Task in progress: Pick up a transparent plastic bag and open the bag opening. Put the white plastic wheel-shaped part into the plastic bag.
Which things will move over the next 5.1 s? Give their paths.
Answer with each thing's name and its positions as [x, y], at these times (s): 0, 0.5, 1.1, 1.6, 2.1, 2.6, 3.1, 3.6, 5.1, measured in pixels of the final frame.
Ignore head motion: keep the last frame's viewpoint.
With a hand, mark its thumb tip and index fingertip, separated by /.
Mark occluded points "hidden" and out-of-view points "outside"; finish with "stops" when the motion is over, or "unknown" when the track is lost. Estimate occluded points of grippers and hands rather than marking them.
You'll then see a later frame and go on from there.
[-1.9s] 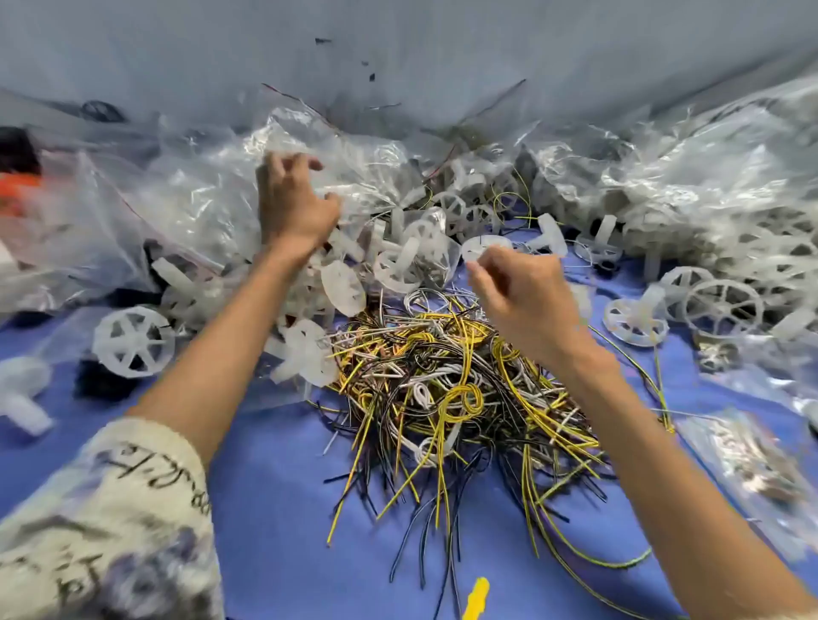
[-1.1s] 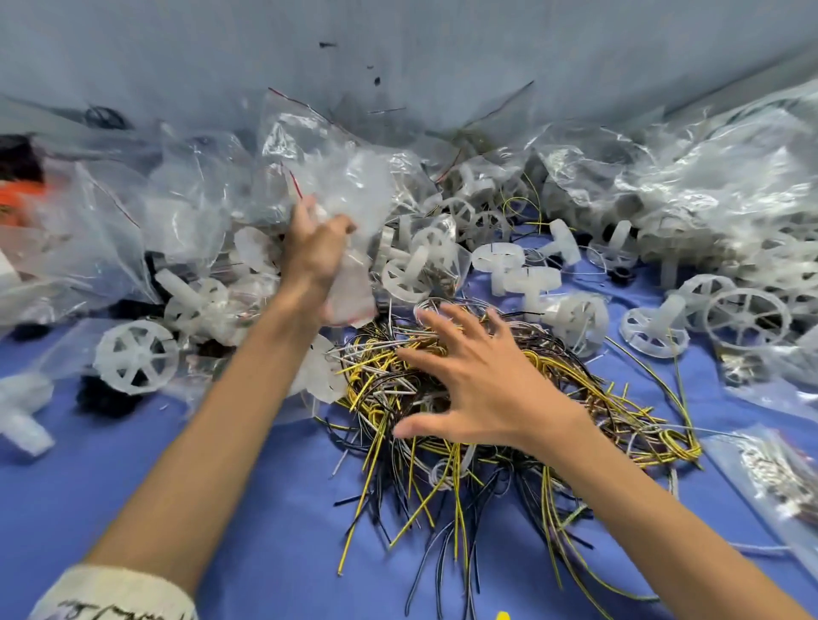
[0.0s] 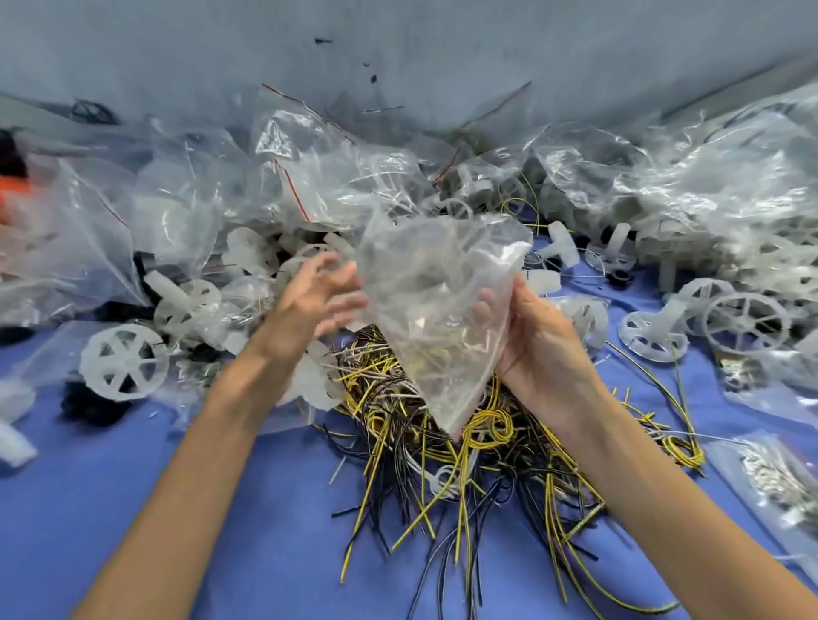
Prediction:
transparent zip bag with red strip: [441, 307] [450, 308] [462, 360] [423, 365] [427, 363] [420, 351] [431, 334] [442, 332] [426, 350]
left hand: [358, 269]/[346, 248] [371, 252]/[371, 236] [402, 311]/[369, 274] [486, 325]/[480, 349] [467, 286]/[450, 313] [465, 297]/[458, 271] [514, 309]/[503, 268] [471, 328]/[458, 260] [466, 322]/[450, 297]
right hand: [512, 276]/[473, 273] [525, 279]/[488, 284] [494, 292]/[534, 311] [505, 278]/[484, 301] [468, 319]/[501, 305] [492, 320]/[495, 300] [426, 375]/[427, 317] [433, 369]/[431, 290] [542, 331]/[583, 303]

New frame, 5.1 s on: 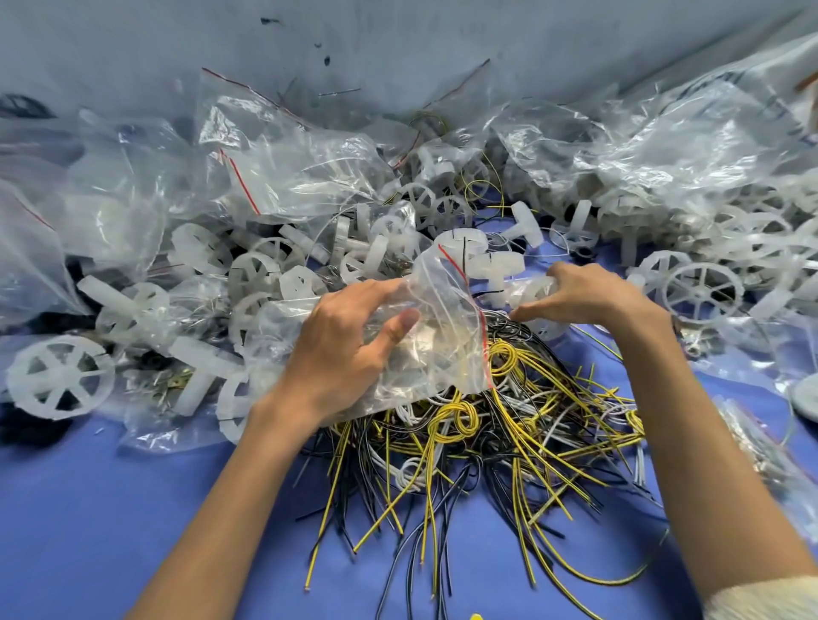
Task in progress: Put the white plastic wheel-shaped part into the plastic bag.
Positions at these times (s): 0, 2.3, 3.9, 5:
transparent zip bag with red strip: [377, 343] [369, 352] [360, 359] [315, 374]
white plastic wheel with stem: [534, 304] hidden [417, 349] hidden
left hand: [422, 310]/[407, 285] [394, 271]/[405, 266] [379, 269]/[403, 279] [413, 268]/[418, 270]
right hand: [507, 314]/[547, 283] [411, 314]/[403, 328] [426, 352]/[394, 310] unknown

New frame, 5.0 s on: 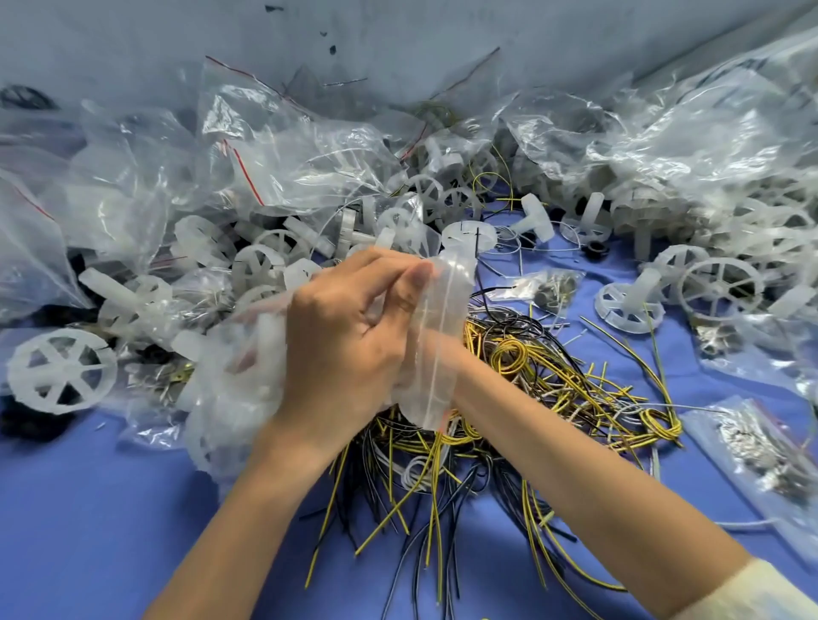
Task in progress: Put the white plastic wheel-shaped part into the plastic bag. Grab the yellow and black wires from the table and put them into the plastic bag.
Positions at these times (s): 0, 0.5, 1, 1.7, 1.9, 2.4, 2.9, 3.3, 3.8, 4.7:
transparent zip bag with red strip: [320, 371] [323, 371] [304, 391] [298, 394] [299, 395] [298, 396] [299, 396] [298, 394] [311, 385] [313, 376]
white plastic wheel with stem: hidden [241, 376] [239, 383] [234, 385] [234, 386] [232, 386] [235, 384] [229, 390] [224, 408] [262, 421]
small black plastic part: hidden hidden hidden hidden [340, 286] [340, 286] [367, 259] [395, 270] [380, 277] [329, 360]
white plastic spoked wheel with stem: hidden hidden [356, 254] [503, 271] stops
white plastic slotted disc wheel: [468, 236] [468, 236] [468, 236] [540, 220] [537, 227] stops
left hand: [422, 261]/[427, 263] [368, 270]/[382, 275] [394, 308]/[391, 323] [391, 311]/[388, 326] [389, 311]/[389, 323] [391, 312]/[388, 326] [391, 316]/[382, 329] [380, 303]/[359, 339] [326, 264]/[341, 313] [348, 242]/[347, 272]

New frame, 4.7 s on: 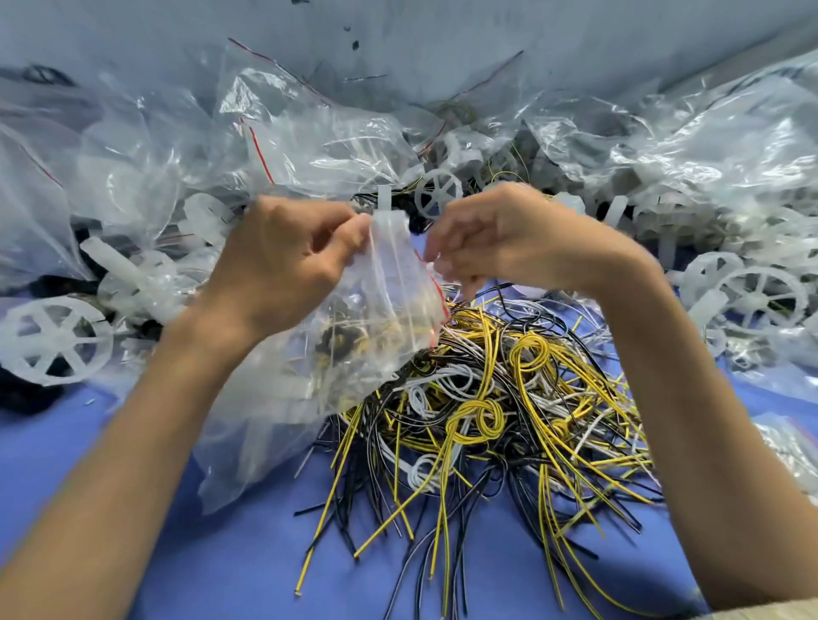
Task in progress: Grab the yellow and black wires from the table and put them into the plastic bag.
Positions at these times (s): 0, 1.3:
transparent zip bag with red strip: [320, 358] [322, 375]
coiled yellow wire bundle: [532, 353] [546, 325]
left hand: [367, 215]/[363, 250] [401, 270]/[378, 293]
right hand: [439, 272]/[430, 267] [531, 316]/[534, 306]

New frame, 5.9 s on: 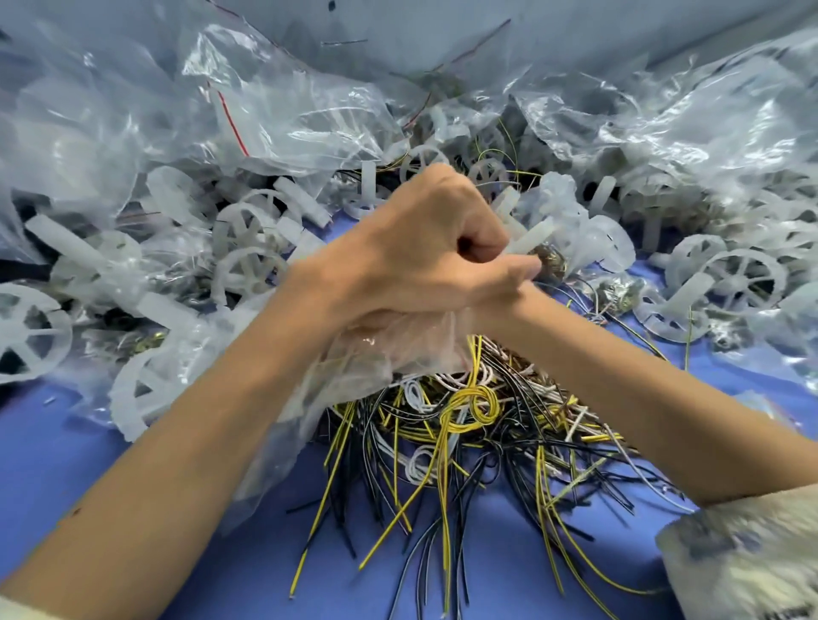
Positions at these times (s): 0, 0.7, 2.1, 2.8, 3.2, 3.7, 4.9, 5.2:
transparent zip bag with red strip: [326, 390] [314, 369] [302, 367] [300, 361] [298, 362] [302, 363] [309, 362] [309, 365]
coiled yellow wire bundle: hidden [352, 326] [337, 329] [332, 327] [330, 327] [330, 329] [338, 329] [343, 332]
white wire bundle: hidden hidden hidden hidden [446, 320] [501, 209] [490, 222] [523, 199]
left hand: [537, 254]/[460, 268] [445, 260]/[393, 263] [422, 221]/[373, 215] [408, 215]/[365, 217] [407, 211]/[362, 213] [423, 215]/[378, 214] [408, 247]/[402, 262] [412, 244]/[414, 260]
right hand: [404, 315]/[420, 325] [453, 319]/[434, 279] [417, 397]/[426, 370] [440, 334]/[433, 333] [458, 319]/[472, 314] [503, 191]/[490, 178] [482, 165]/[478, 200] [499, 185]/[488, 200]

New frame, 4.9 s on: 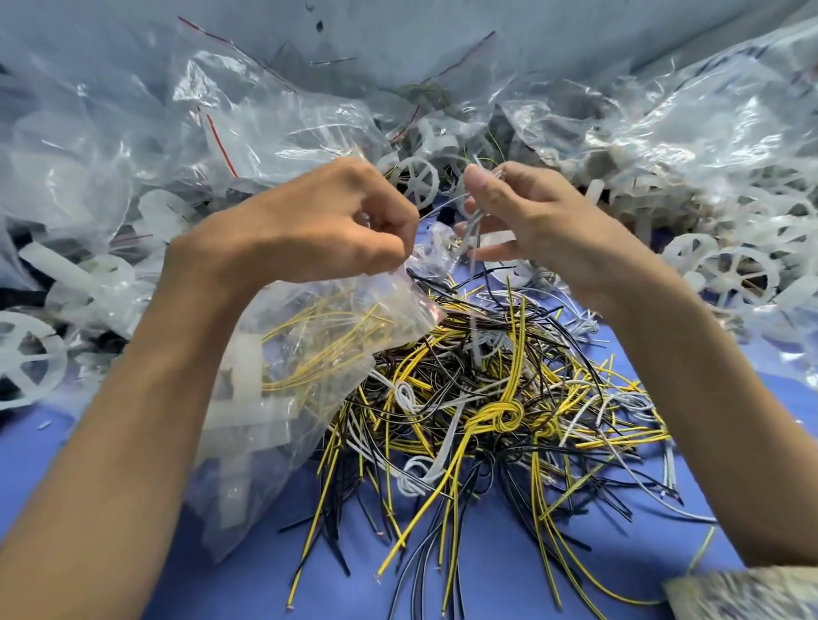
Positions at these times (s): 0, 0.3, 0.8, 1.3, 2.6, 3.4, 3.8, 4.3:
transparent zip bag with red strip: [294, 377] [294, 380] [308, 381] [314, 384] [279, 371] [297, 369] [318, 375] [295, 376]
white plastic wheel with stem: [243, 419] [242, 421] [256, 423] [256, 426] [243, 423] [234, 430] [246, 443] [231, 441]
coiled yellow wire bundle: [322, 343] [327, 345] [331, 351] [331, 351] [311, 345] [310, 360] [312, 382] [318, 347]
white wire bundle: [473, 230] [504, 206] [488, 226] [471, 246] [500, 212] [367, 304] [356, 312] [337, 329]
left hand: [388, 259]/[384, 274] [393, 255]/[396, 271] [432, 264]/[423, 281] [434, 254]/[426, 271] [368, 224]/[361, 246] [433, 265]/[458, 260] [463, 283]/[463, 288] [423, 278]/[404, 289]
right hand: [461, 175]/[461, 209] [480, 194]/[471, 208] [457, 207]/[430, 155] [456, 269]/[432, 237] [518, 216]/[492, 192] [358, 320]/[359, 306] [443, 325]/[430, 324] [443, 263]/[429, 263]

